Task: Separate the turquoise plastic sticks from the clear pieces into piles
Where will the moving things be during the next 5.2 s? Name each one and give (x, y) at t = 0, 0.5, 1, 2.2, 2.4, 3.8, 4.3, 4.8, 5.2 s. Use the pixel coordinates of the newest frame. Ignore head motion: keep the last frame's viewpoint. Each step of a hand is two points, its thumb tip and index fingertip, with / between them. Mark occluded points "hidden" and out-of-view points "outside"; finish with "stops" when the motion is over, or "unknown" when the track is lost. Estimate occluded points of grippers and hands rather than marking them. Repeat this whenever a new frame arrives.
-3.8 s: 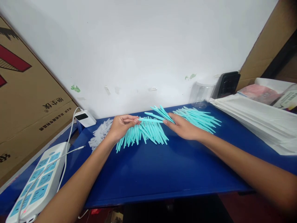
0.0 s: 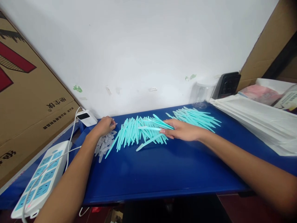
bunch of turquoise plastic sticks: (160, 125) (159, 126) (159, 128) (159, 130) (159, 130) (162, 116) (156, 126) (154, 124) (160, 118)
clear plastic cap: hidden (119, 119) (141, 125) (150, 130) (150, 130) hidden hidden hidden hidden
left hand: (116, 126)/(115, 126) (123, 119)/(121, 119) (141, 126)/(140, 127) (150, 130)/(149, 130) (150, 131)/(149, 132) (138, 114)/(144, 124) (149, 123)/(145, 127) (144, 120)/(140, 125) (141, 118)/(137, 125)
right hand: (160, 134)/(167, 135) (160, 135)/(169, 140) (160, 136)/(168, 141) (160, 140)/(164, 139) (159, 141)/(164, 140) (162, 124)/(168, 127) (158, 135)/(163, 138) (158, 127)/(165, 135) (160, 118)/(167, 126)

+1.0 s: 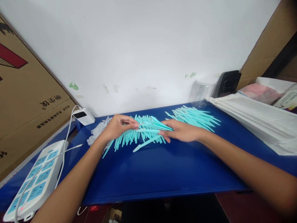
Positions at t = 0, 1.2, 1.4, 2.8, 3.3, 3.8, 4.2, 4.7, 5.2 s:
bunch of turquoise plastic sticks: (158, 127) (158, 129) (158, 130) (161, 115) (155, 126) (153, 123) (160, 117) (157, 121) (157, 120)
clear plastic cap: (140, 125) (149, 129) (149, 129) hidden hidden hidden hidden hidden hidden
left hand: (139, 125)/(138, 126) (148, 129)/(148, 129) (149, 130)/(148, 131) (136, 113)/(143, 123) (147, 122)/(144, 126) (143, 119)/(139, 124) (140, 117)/(136, 124) (140, 118)/(141, 125) (140, 117)/(140, 118)
right hand: (159, 135)/(168, 140) (159, 140)/(163, 139) (159, 140)/(164, 139) (161, 123)/(167, 126) (157, 134)/(162, 137) (157, 126)/(164, 134) (159, 117)/(167, 125) (156, 124)/(163, 128) (157, 122)/(161, 130)

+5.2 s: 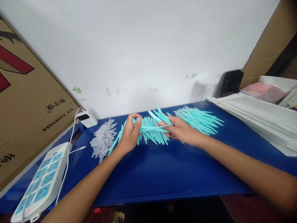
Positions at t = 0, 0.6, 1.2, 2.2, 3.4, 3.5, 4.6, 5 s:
bunch of turquoise plastic sticks: (158, 122) (161, 123) (159, 128) (183, 110) (168, 117) (167, 116) (163, 122) (163, 123)
left hand: (142, 119)/(142, 120) (149, 125)/(148, 122) (150, 125)/(148, 122) (134, 117)/(131, 117) (119, 134)/(114, 133) (121, 129)/(116, 129) (141, 123)/(141, 120) (143, 126)/(142, 121)
right hand: (158, 124)/(163, 132) (158, 125)/(163, 130) (157, 143)/(162, 147) (180, 114)/(185, 115) (165, 120)/(173, 124) (164, 119)/(173, 125) (161, 126)/(166, 134) (161, 129)/(167, 136)

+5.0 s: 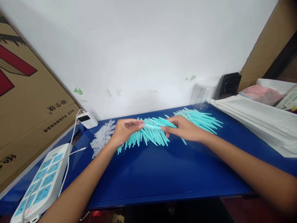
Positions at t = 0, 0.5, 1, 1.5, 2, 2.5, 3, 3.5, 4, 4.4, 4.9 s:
bunch of turquoise plastic sticks: (163, 124) (163, 124) (161, 126) (165, 123) (163, 124) (162, 127) (160, 130) (163, 126) (163, 126) (162, 127) (161, 130)
clear plastic cap: hidden hidden hidden hidden (124, 126) (143, 129) (153, 134) hidden hidden hidden hidden
clear plastic cap: hidden hidden hidden hidden hidden hidden hidden hidden hidden (119, 120) (146, 127)
left hand: (144, 127)/(143, 122) (143, 126)/(142, 121) (148, 129)/(146, 124) (114, 140)/(111, 137) (126, 129)/(125, 130) (142, 129)/(142, 128) (150, 134)/(148, 135) (126, 124)/(123, 124) (112, 135)/(110, 133) (122, 123)/(120, 123) (144, 129)/(144, 128)
right hand: (161, 130)/(167, 137) (162, 129)/(168, 137) (159, 132)/(165, 140) (162, 126)/(168, 136) (161, 128)/(168, 129) (161, 132)/(167, 134) (158, 136)/(169, 135) (159, 131)/(163, 137) (160, 132)/(165, 137) (160, 133)/(166, 139) (160, 136)/(164, 142)

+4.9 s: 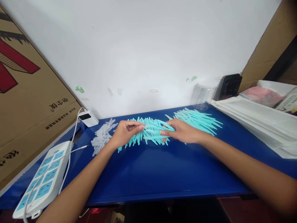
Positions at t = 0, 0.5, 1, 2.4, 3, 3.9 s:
bunch of turquoise plastic sticks: (161, 129) (159, 131) (158, 135) (161, 131) (160, 133) (161, 142)
clear plastic cap: (146, 126) (147, 128) (151, 134) hidden hidden hidden
clear plastic cap: hidden hidden hidden (120, 127) (128, 127) (143, 142)
left hand: (144, 128)/(144, 127) (145, 129)/(146, 129) (151, 136)/(149, 137) (119, 130)/(117, 131) (129, 130)/(127, 130) (141, 147)/(140, 146)
right hand: (160, 135)/(163, 141) (160, 137)/(163, 143) (158, 144)/(163, 149) (161, 137)/(166, 143) (159, 140)/(166, 146) (161, 149)/(170, 155)

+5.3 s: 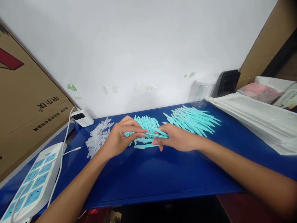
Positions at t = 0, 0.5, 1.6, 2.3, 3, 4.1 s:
bunch of turquoise plastic sticks: (155, 137) (162, 122) (156, 137) (156, 144) (157, 145) (152, 154)
clear plastic cap: hidden (111, 124) (134, 125) (146, 132) (146, 134) (153, 145)
left hand: (145, 135)/(149, 132) (112, 128)/(108, 129) (134, 128)/(133, 128) (142, 135)/(143, 132) (142, 136)/(143, 135) (152, 145)/(153, 144)
right hand: (151, 144)/(161, 150) (159, 125)/(168, 130) (156, 144)/(164, 150) (159, 151)/(168, 157) (159, 152)/(168, 159) (154, 160)/(148, 148)

